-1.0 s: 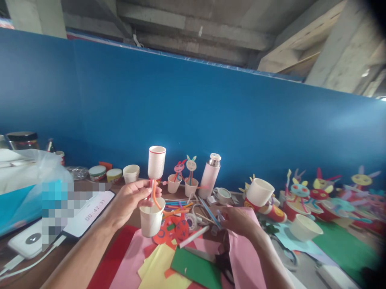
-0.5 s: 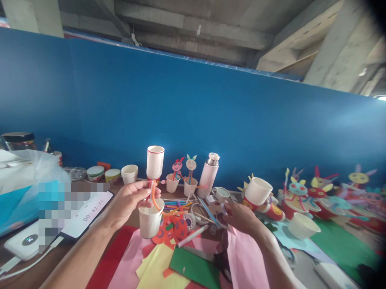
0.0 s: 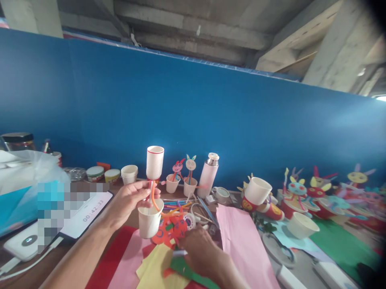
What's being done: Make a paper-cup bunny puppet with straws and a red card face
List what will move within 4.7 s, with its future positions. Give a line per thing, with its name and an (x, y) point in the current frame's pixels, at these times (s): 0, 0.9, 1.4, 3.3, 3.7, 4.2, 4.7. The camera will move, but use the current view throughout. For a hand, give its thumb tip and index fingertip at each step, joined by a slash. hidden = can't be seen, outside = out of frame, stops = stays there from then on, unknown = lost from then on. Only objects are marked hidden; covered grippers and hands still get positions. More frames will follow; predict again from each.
pink paper sheet: (244, 247) (243, 250) (241, 252) (176, 283) stops
black-handled scissors: (217, 260) (217, 260) (217, 260) (217, 260) (215, 256) (209, 254) hidden

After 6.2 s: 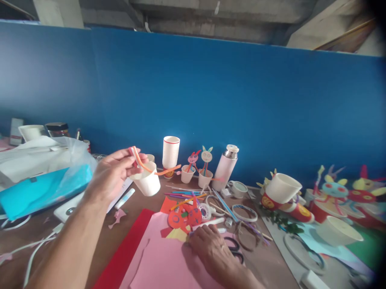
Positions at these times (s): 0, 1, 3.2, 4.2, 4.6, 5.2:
white paper cup with straws: (147, 179) (144, 179) (163, 201) (182, 218) (182, 216) (182, 220)
pink paper sheet: (172, 267) hidden (185, 260) stops
white marker with purple cap: (211, 232) (200, 232) stops
left hand: (140, 158)/(141, 152) (134, 155)/(138, 150) (154, 166)/(159, 160) (191, 188)/(193, 187) (189, 190)/(192, 184) (193, 193)/(198, 186)

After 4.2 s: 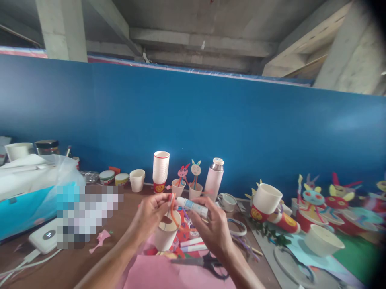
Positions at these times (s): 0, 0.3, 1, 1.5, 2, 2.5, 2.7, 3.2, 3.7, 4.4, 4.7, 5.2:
white paper cup with straws: (166, 232) (167, 231) (167, 236) (167, 239) (166, 241) (168, 250) (169, 250) (167, 250) (167, 246) (167, 251) stops
white glue stick: (192, 207) (187, 212) (187, 212) (189, 213) (189, 215) (187, 218) (187, 220) (188, 216) (193, 219) (188, 220) stops
left hand: (176, 200)/(179, 200) (175, 204)/(179, 197) (178, 206)/(184, 200) (179, 209)/(186, 203) (176, 208)/(183, 202) (181, 211)/(186, 207) (183, 209)/(187, 206) (181, 211)/(189, 206) (180, 208)/(185, 207) (181, 210)/(188, 208) (180, 212)/(188, 210) (180, 209)/(187, 208)
right hand: (192, 212)/(191, 205) (186, 217)/(184, 209) (186, 216)/(187, 212) (188, 214)/(188, 211) (187, 216)/(185, 209) (182, 219)/(179, 211) (182, 219)/(179, 214) (185, 216)/(180, 209) (186, 215)/(184, 208) (184, 218)/(180, 210) stops

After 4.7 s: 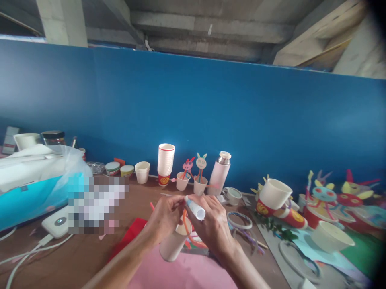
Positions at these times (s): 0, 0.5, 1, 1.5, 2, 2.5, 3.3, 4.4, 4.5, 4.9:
white paper cup with straws: (174, 242) (174, 241) (174, 242) (173, 238) (174, 241) (175, 239) (176, 240) (176, 236) (176, 235) (166, 214)
white glue stick: (195, 209) (194, 211) (196, 208) (195, 209) (197, 209) (202, 205) (199, 205) (213, 193) (215, 191) (207, 193)
left hand: (187, 205)/(195, 203) (188, 202)/(193, 201) (187, 205)/(195, 201) (189, 200)/(194, 200) (189, 202)/(194, 201) (189, 201)/(193, 199) (190, 202)/(195, 199) (186, 199)/(190, 198) (185, 197)/(189, 196) (169, 183)/(173, 178)
right hand: (191, 208)/(187, 203) (190, 211)/(185, 204) (191, 209)/(186, 203) (192, 208)/(187, 203) (192, 207)/(188, 201) (195, 207)/(192, 200) (192, 207)/(188, 201) (206, 196)/(202, 192) (211, 192)/(207, 188) (214, 188)/(205, 190)

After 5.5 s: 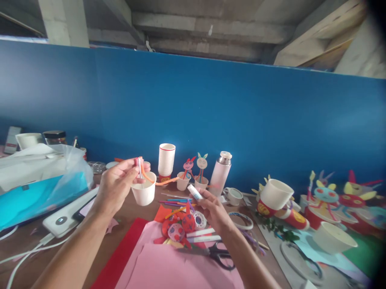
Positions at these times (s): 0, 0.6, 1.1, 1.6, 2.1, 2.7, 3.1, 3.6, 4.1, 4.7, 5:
white paper cup with straws: (144, 189) (146, 191) (151, 210) (164, 238) (167, 236) (166, 238) (167, 231) (169, 230) (167, 230) (168, 222) (171, 221)
white glue stick: (195, 193) (195, 197) (198, 198) (189, 204) (188, 200) (184, 203) (180, 197) stops
left hand: (144, 167)/(146, 161) (144, 169)/(145, 163) (162, 180)/(165, 181) (186, 207)/(188, 200) (187, 203)/(187, 201) (186, 203)/(179, 208) (180, 192)/(176, 200) (181, 195)/(177, 203) (181, 192)/(175, 199) stops
right hand: (199, 199)/(194, 190) (195, 201)/(194, 196) (199, 196)/(194, 194) (193, 202)/(188, 196) (187, 204)/(190, 196) (182, 210)/(189, 192) (181, 211)/(179, 207) (183, 209)/(177, 204) (182, 209)/(177, 216) (185, 206)/(179, 214) (181, 209)/(184, 211)

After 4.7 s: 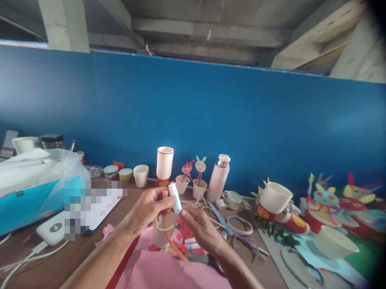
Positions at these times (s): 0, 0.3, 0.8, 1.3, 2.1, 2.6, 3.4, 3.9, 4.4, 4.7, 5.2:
white paper cup with straws: (164, 229) (168, 228) (169, 227) (168, 227) (169, 226) (169, 225) (170, 226) (172, 225) (172, 221) (166, 214) (162, 219)
left hand: (177, 197)/(170, 205) (177, 197)/(171, 206) (177, 197)/(167, 206) (176, 196)/(169, 205) (177, 196)/(169, 207) (177, 196)/(170, 208) (176, 196)/(170, 206) (178, 195)/(173, 206) (178, 198)/(179, 202) (174, 199)/(174, 202) (171, 198)/(174, 199)
right hand: (182, 212)/(176, 220) (178, 215)/(182, 217) (179, 213)/(181, 217) (182, 210)/(181, 219) (180, 214)/(181, 214) (180, 213)/(185, 214) (185, 209)/(181, 218) (184, 209)/(180, 214) (202, 202)/(196, 198) (225, 219)/(223, 224) (227, 235)/(220, 230)

